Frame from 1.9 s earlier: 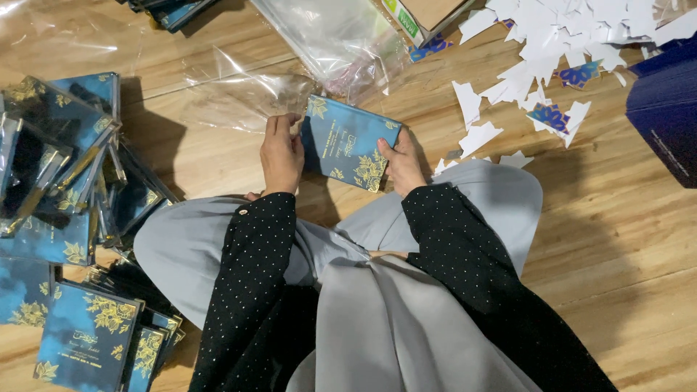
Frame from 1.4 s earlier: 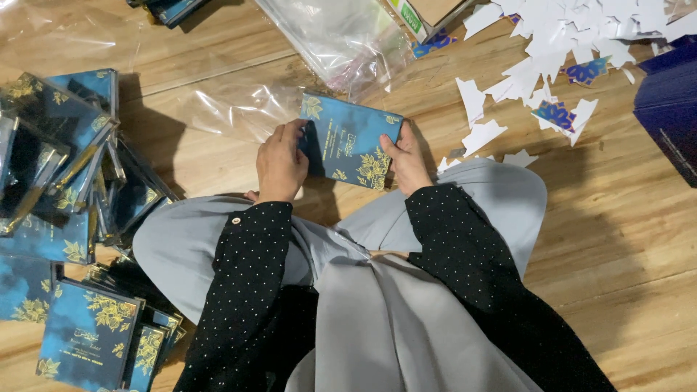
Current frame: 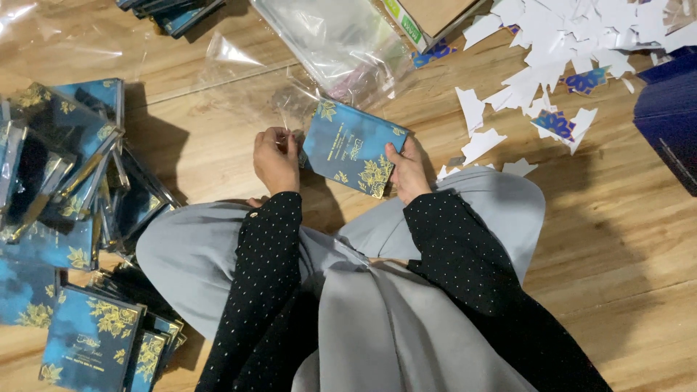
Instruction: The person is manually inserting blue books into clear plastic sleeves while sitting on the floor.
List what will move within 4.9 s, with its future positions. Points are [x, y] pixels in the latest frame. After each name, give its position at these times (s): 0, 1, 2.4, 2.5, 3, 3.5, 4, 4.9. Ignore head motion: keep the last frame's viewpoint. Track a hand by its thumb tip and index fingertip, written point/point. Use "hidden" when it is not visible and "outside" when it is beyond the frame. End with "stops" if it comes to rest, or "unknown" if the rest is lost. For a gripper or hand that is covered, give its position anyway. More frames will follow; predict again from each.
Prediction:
clear plastic sleeve: [259, 87] [255, 100] [247, 108] [246, 110] [249, 108] [247, 91] [249, 109] [236, 109]
left hand: [290, 140]/[286, 137] [285, 160]/[284, 149] [309, 131]/[308, 129] [319, 130]/[316, 129] [272, 146]/[280, 155] [278, 140]/[279, 143] [281, 157]/[302, 158] [282, 136]/[278, 135]
right hand: [385, 141]/[392, 130] [381, 147]/[386, 140] [373, 146]/[386, 133] [372, 147]/[385, 132] [376, 146]/[383, 132] [380, 143]/[382, 134] [380, 145]/[383, 136] [371, 150]/[381, 138]

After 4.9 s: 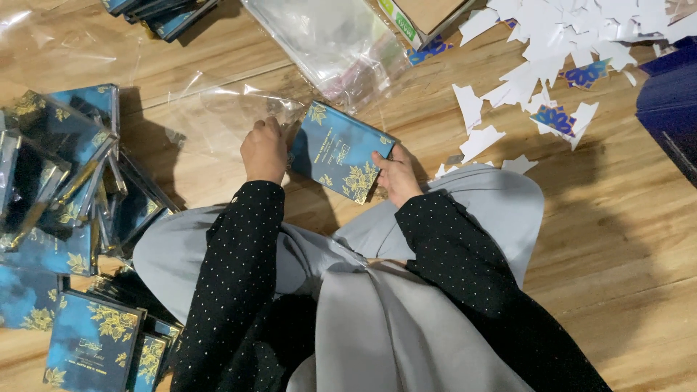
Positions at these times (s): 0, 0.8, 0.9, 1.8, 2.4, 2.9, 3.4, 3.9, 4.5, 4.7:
blue book with gold floral cover: [340, 151] [341, 155] [341, 152] [342, 146] [340, 139] stops
clear plastic sleeve: [231, 111] [243, 102] [243, 98] [249, 85] [253, 79] [256, 78] [270, 74] [273, 77] [280, 81] [277, 84]
left hand: [278, 136]/[273, 136] [296, 135]/[291, 134] [293, 136]/[290, 136] [298, 139]/[302, 124] [270, 137]/[275, 141] [283, 129]/[271, 127] [277, 121]/[267, 106] [280, 140]/[273, 135] [287, 144]/[285, 138] [285, 146]/[284, 141]

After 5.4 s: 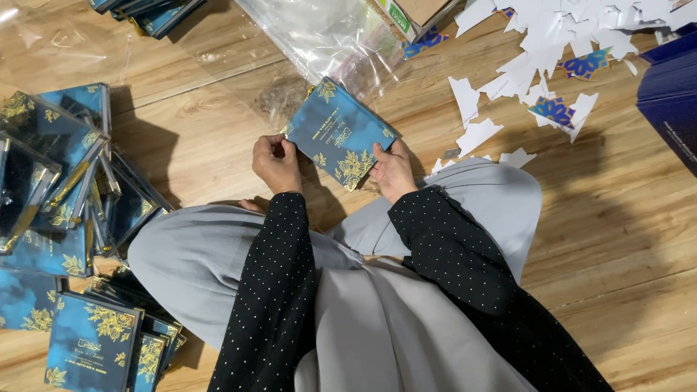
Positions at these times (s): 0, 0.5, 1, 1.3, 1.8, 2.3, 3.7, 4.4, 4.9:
blue book with gold floral cover: [340, 133] [338, 132] [336, 126] [322, 147] [344, 221] [334, 180] [357, 183] [355, 183] [322, 139]
clear plastic sleeve: [272, 78] [272, 79] [288, 73] [308, 96] [327, 158] [324, 126] [341, 126] [340, 130] [291, 118]
left hand: [284, 142]/[281, 141] [275, 128]/[275, 134] [281, 120]/[286, 126] [269, 123]/[275, 130] [293, 190]/[292, 202] [290, 147]/[290, 154] [313, 161]/[311, 157] [324, 172]/[305, 166] [275, 144]/[277, 144]
right hand: [376, 142]/[380, 134] [374, 141]/[378, 133] [368, 141]/[370, 134] [370, 135]/[389, 130] [354, 173]/[356, 180] [353, 141]/[352, 138] [377, 157]/[384, 159] [376, 168]/[384, 167] [374, 156]/[376, 150]

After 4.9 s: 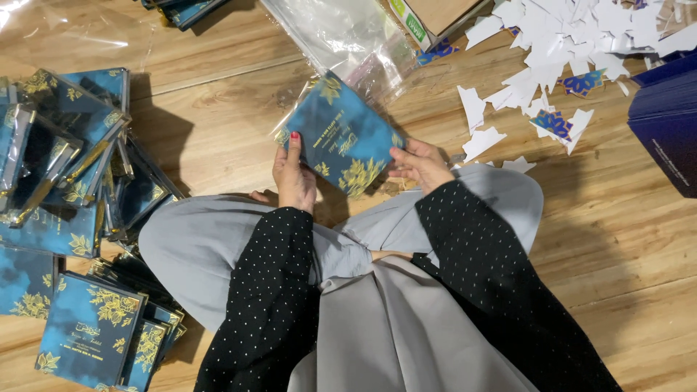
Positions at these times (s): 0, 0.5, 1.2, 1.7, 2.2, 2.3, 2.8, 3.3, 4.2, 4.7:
blue book with gold floral cover: [340, 133] [408, 121] [406, 105] [371, 96] [348, 104] [353, 109] [355, 102] [324, 120] [354, 126] [388, 159]
clear plastic sleeve: [311, 111] [341, 145] [386, 135] [365, 132] [350, 140] [352, 138] [356, 122] [317, 131] [342, 93] [380, 112]
left hand: [294, 135]/[295, 135] [336, 161]/[265, 128] [359, 124]/[361, 104] [316, 111]/[322, 95] [301, 122]/[305, 110] [306, 125]/[309, 109] [317, 119]/[312, 88] [312, 97]/[328, 71] [321, 128]/[317, 123] [358, 150]/[355, 144]
right hand: [390, 152]/[390, 147] [432, 121]/[452, 97] [439, 89]/[440, 75] [425, 118]/[420, 119] [410, 115]/[410, 114] [417, 116]/[412, 117] [424, 94]/[423, 94] [365, 119]/[369, 97] [360, 168]/[366, 165] [407, 131]/[411, 137]

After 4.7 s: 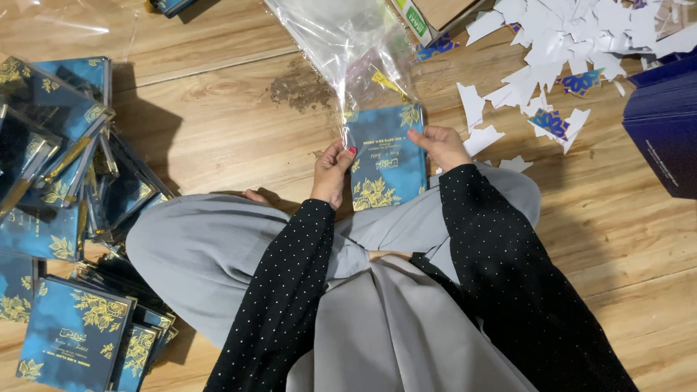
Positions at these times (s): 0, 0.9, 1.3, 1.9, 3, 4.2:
blue book with gold floral cover: [386, 157] [369, 133] [361, 118] [364, 113] [366, 112] [359, 107]
clear plastic sleeve: [378, 109] [349, 92] [338, 84] [346, 82] [349, 87] [361, 126]
left hand: [355, 147]/[351, 141] [340, 154]/[335, 146] [337, 138]/[325, 140] [311, 122]/[296, 106] [361, 133]/[357, 131] [341, 99]/[333, 97]
right hand: [406, 130]/[409, 135] [404, 157]/[409, 149] [389, 164]/[389, 161] [389, 163]/[389, 159] [389, 165]/[391, 159] [425, 90]/[408, 88]

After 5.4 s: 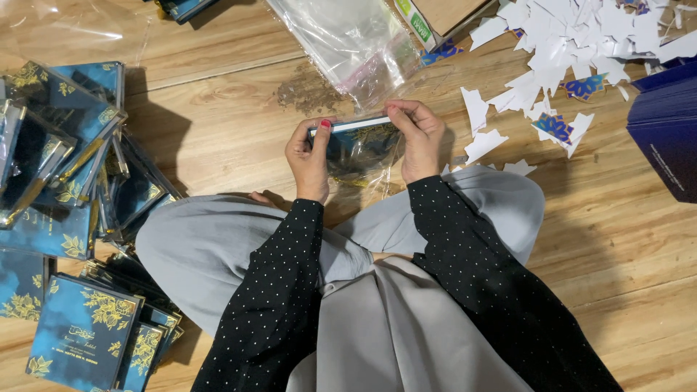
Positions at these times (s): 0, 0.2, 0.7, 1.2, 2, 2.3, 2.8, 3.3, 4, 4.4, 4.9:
blue book with gold floral cover: [357, 144] [365, 144] [356, 119] [349, 105] [351, 125] [349, 148] [349, 158] [365, 123] [367, 109] [375, 107] [356, 112]
clear plastic sleeve: [359, 156] [365, 157] [358, 128] [351, 116] [342, 131] [337, 152] [339, 160] [344, 112] [354, 91] [365, 91] [346, 100]
left hand: [326, 121]/[331, 120] [334, 127]/[338, 124] [320, 100]/[323, 94] [324, 88]/[328, 84] [377, 68]/[376, 75] [373, 109]/[360, 93] [369, 129]/[379, 116] [319, 126]/[224, 136] [361, 138]/[349, 123] [374, 136]/[368, 125] [350, 136]/[346, 128]
right hand: [387, 108]/[388, 101] [394, 116]/[398, 107] [394, 93]/[393, 80] [354, 98]/[351, 89] [373, 114]/[379, 110] [387, 140]/[383, 128] [402, 141]/[384, 135] [405, 145]/[397, 130] [398, 157]/[396, 146] [400, 160]/[396, 152] [385, 160]/[387, 171]

